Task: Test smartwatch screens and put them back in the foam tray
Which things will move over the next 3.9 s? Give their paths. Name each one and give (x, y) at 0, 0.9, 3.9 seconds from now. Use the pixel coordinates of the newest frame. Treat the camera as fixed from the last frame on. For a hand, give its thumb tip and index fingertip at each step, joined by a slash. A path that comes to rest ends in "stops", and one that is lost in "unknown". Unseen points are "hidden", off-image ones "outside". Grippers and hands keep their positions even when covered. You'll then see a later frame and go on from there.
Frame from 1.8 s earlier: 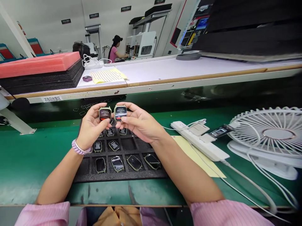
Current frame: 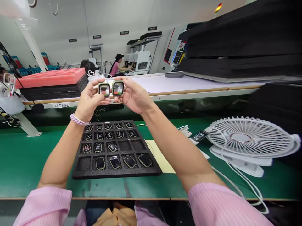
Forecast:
smartwatch with pale green case: (118, 88) (121, 82) (149, 122)
left hand: (106, 98)/(104, 82) (116, 92)/(103, 72) unknown
right hand: (118, 81)/(113, 81) (119, 94)/(113, 72) (149, 120)/(144, 117)

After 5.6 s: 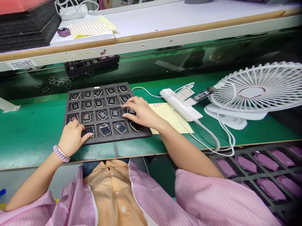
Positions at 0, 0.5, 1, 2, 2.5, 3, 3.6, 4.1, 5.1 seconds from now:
smartwatch with pale green case: (89, 131) (83, 120) (77, 77) (77, 80) (77, 82) (78, 81) stops
smartwatch with pale green case: (105, 129) (101, 130) (103, 82) (92, 80) (93, 79) (96, 79) (96, 80) stops
left hand: (89, 133)/(83, 131) (89, 123)/(83, 119) (90, 81)/(86, 73) (89, 84)/(84, 72) (87, 85)/(84, 72) (88, 84)/(85, 71) (89, 85)/(85, 72) stops
right hand: (121, 116)/(120, 108) (100, 133)/(103, 128) (100, 73)/(97, 74) (94, 84)/(90, 72) (94, 82)/(90, 70) (96, 79)/(90, 70) (97, 82)/(91, 71) stops

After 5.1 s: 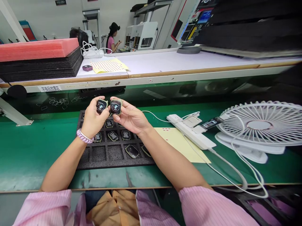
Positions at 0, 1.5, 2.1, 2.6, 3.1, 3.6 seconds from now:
smartwatch with pale green case: (101, 106) (107, 105) (108, 104) (109, 107) stops
right hand: (116, 107)/(111, 98) (117, 109)/(115, 99) (118, 111)/(116, 97) (121, 98)/(116, 100) (117, 106)/(117, 100) (117, 107)/(116, 99)

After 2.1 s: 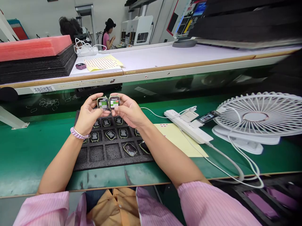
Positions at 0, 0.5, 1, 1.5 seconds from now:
left hand: (106, 110)/(102, 95) (103, 103)/(103, 99) (105, 108)/(103, 99) (105, 107)/(103, 98)
right hand: (113, 110)/(111, 96) (115, 97)/(111, 98) (111, 105)/(112, 99) (112, 106)/(111, 97)

